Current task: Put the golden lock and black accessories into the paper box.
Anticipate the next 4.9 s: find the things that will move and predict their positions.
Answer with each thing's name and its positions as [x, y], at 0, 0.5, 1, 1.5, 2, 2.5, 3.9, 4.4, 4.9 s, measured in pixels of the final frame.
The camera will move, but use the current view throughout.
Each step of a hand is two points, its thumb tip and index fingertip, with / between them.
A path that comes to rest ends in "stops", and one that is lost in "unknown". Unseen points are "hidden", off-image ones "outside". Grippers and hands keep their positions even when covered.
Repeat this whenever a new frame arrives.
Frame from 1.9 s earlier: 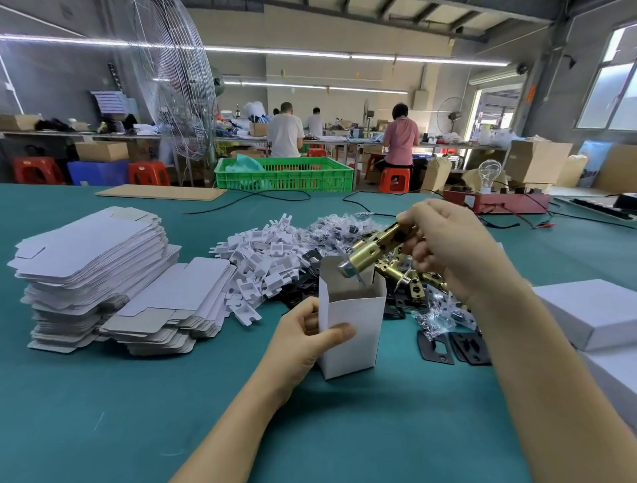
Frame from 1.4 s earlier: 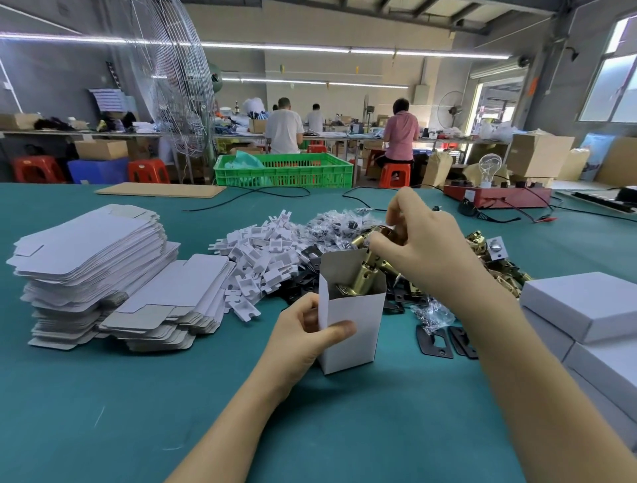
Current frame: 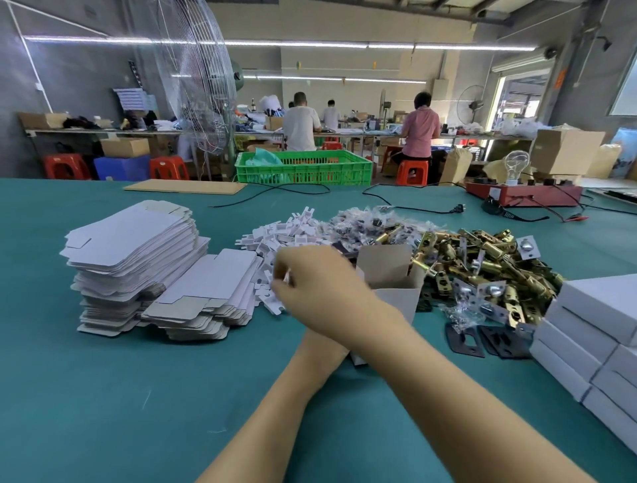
small white paper box: hidden hidden [387, 301] [385, 309] [383, 315] [384, 309] [370, 304] [369, 303] [377, 306]
small white plastic piece: [270, 302] [264, 294] [257, 286] [407, 251] [372, 278] hidden hidden hidden hidden
black plate with holes: hidden hidden hidden hidden hidden hidden [439, 276] [436, 282] [406, 224]

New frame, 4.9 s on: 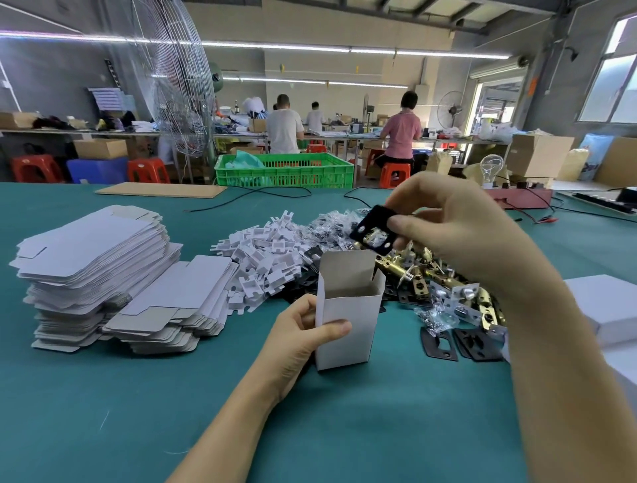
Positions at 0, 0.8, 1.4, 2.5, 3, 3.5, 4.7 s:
small white paper box: [349, 314] [347, 319] [348, 313] [338, 305] [337, 304] [339, 305] [347, 316]
black plate with holes: [376, 230] [336, 274] hidden hidden hidden hidden hidden
left hand: [352, 331]/[343, 310] [351, 330]/[342, 311] [351, 332]/[341, 308] [355, 330]/[347, 305] [357, 329]/[348, 301] [354, 332]/[348, 303] [363, 339]/[362, 313]
right hand: [388, 223]/[383, 211] [342, 268]/[339, 265] [357, 249]/[354, 250] [390, 241]/[398, 238] [394, 243]/[386, 230] [375, 240]/[366, 243] [346, 278]/[344, 270]

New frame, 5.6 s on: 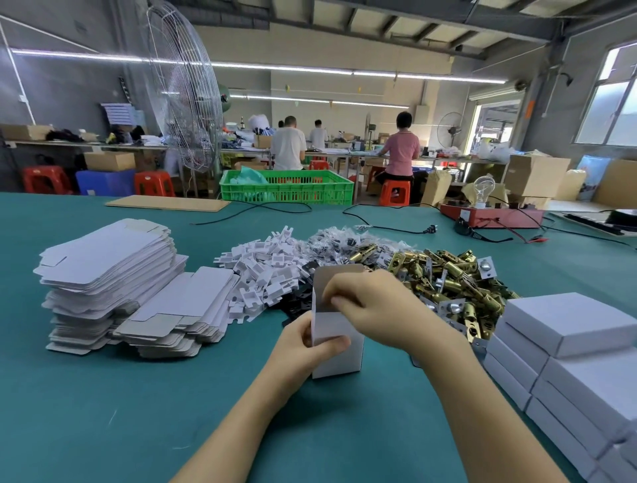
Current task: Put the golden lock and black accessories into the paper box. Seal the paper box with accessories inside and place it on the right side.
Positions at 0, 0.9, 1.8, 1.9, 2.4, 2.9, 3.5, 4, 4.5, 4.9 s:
small white paper box: [337, 327] [342, 328] [341, 333] [341, 334] [341, 340] [342, 338] [340, 340] [340, 341] [339, 341] [344, 323]
left hand: [346, 342]/[343, 322] [324, 315]/[332, 302] [323, 298]/[334, 285] [322, 295]/[335, 289] [338, 295]/[336, 298] [329, 299]/[339, 286] [330, 305]/[343, 301] [328, 307]/[341, 305] [331, 314]/[339, 309] [324, 320]/[317, 302]
right hand: [335, 293]/[320, 296] [376, 299]/[357, 312] [363, 296]/[352, 289] [366, 296]/[352, 294] [361, 295]/[350, 298] [359, 301]/[353, 288] [360, 303]/[355, 299] [359, 308]/[352, 303] [351, 317]/[352, 312] [352, 318]/[372, 286]

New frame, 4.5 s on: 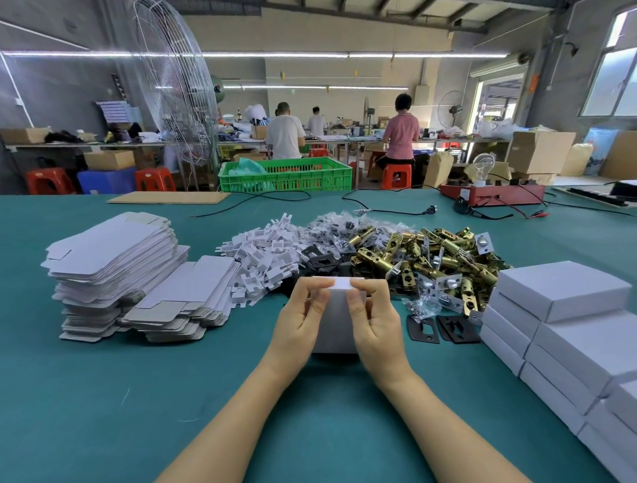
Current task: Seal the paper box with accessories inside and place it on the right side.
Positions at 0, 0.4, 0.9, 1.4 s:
small white paper box: [336, 317] [342, 301] [599, 253] [621, 326]
left hand: [327, 292]/[335, 286] [323, 299]/[316, 283] [317, 311]/[328, 312] [315, 310]/[328, 312]
right hand: [347, 293]/[347, 288] [349, 296]/[367, 264] [614, 233]/outside [624, 297]/outside

